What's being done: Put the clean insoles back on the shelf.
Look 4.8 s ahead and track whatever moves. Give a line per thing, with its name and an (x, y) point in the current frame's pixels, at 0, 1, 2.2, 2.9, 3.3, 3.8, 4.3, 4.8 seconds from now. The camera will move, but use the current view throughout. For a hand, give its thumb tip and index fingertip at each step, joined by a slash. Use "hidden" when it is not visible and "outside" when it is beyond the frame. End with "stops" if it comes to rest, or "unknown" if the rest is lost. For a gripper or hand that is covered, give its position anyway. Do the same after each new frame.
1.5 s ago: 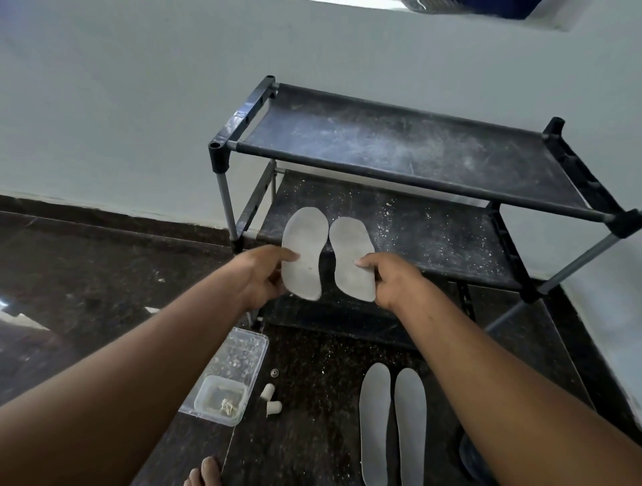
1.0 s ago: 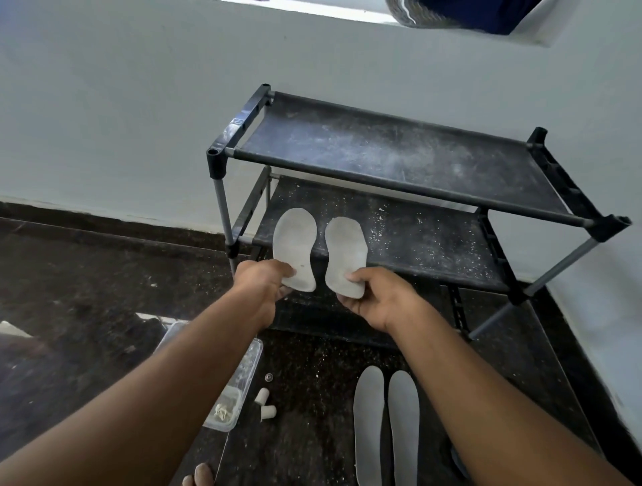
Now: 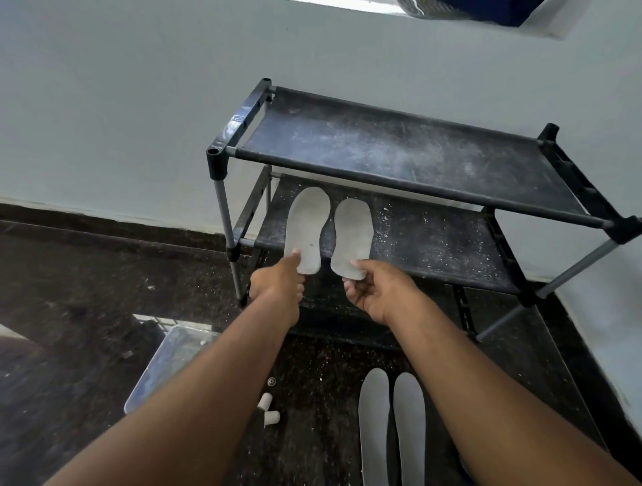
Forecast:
narrow white insole: (374, 426) (374, 426) (380, 425) (383, 399) (409, 366) (424, 294) (426, 273) (432, 253)
narrow white insole: (409, 429) (409, 429) (409, 428) (421, 408) (471, 363) (466, 290) (476, 281) (478, 259)
left hand: (296, 248)/(296, 267) (279, 255)/(302, 278) (371, 448)/(353, 435) (365, 418)/(361, 411) (387, 383)/(382, 375) (406, 302)/(406, 299) (419, 303)/(412, 306) (432, 292)/(430, 295)
right hand: (348, 267)/(345, 274) (363, 279)/(357, 295) (413, 452)/(420, 456) (425, 435)/(423, 430) (468, 384)/(470, 380) (466, 304)/(472, 305) (473, 309)/(458, 321) (473, 301)/(471, 302)

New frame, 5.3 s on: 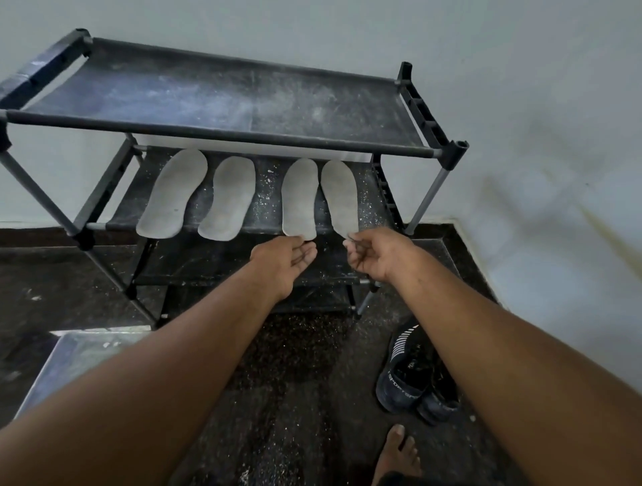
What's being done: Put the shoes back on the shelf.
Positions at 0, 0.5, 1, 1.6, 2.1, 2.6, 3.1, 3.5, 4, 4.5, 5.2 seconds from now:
black sneaker with white stripes: (403, 369) (403, 369) (420, 355) (406, 357) (449, 310) (567, 190) outside (212, 44) (193, 48) (188, 36) (195, 81)
black sneaker with white stripes: (439, 393) (439, 393) (488, 373) (474, 370) (547, 337) outside hidden outside (252, 21) (234, 3) (268, 84)
left hand: (306, 241)/(305, 242) (378, 301)/(381, 301) (417, 391)/(415, 365) (402, 400)/(401, 399) (446, 376)/(451, 384) (558, 318)/(589, 340) (497, 90)/(558, 95) (196, 62)/(226, 61) (161, 51)/(178, 54) (161, 89)/outside (35, 329)/(51, 335)
right hand: (348, 240)/(345, 242) (425, 302)/(423, 312) (441, 404)/(440, 399) (446, 404)/(439, 399) (497, 383)/(487, 376) (638, 323)/(619, 312) outside (352, 70)/(348, 68) (291, 75)/(269, 86) (225, 54)/(206, 31) (140, 292)/(135, 296)

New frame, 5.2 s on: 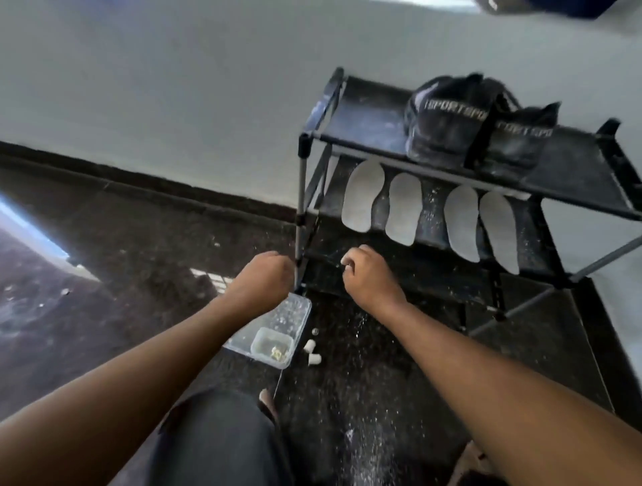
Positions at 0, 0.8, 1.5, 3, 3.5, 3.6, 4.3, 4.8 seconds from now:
small white cap: (310, 346) (310, 346) (303, 320) (289, 324) stops
small white cap: (315, 359) (315, 359) (315, 359) (314, 327) (294, 314) stops
small round metal piece: (315, 332) (315, 332) (315, 332) (315, 332) (315, 332) (315, 332) (315, 332) (309, 320)
left hand: (286, 272)/(288, 279) (286, 350)/(292, 341) (278, 341)/(279, 324) (288, 334)/(288, 315) (287, 333)/(290, 318) stops
right hand: (351, 266)/(345, 268) (317, 357)/(319, 349) (302, 321)/(308, 317) (311, 330)/(314, 329) (297, 313)/(294, 311) (294, 315)/(293, 310) (321, 317)/(320, 315) (313, 330)/(314, 330)

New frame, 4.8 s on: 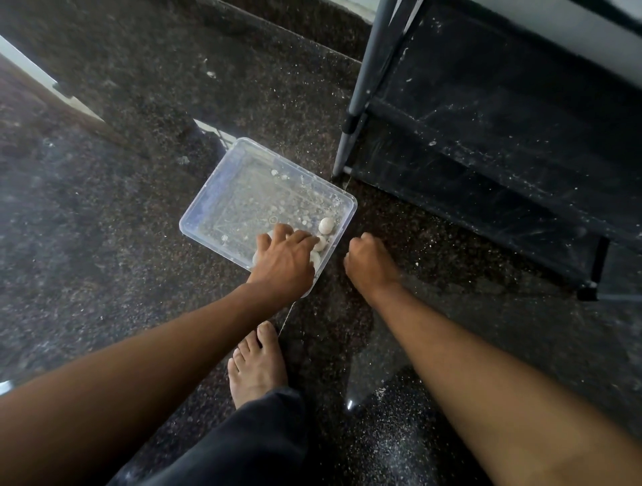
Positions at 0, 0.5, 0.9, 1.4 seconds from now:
small round metal piece: (349, 232) (343, 214) (338, 214) (331, 215)
left hand: (312, 255)/(318, 232) (311, 259)/(319, 230) (306, 251)/(312, 220) (303, 249)/(310, 220)
right hand: (353, 250)/(355, 249) (344, 216)/(345, 211) (330, 214)/(330, 216) (342, 198)/(342, 207)

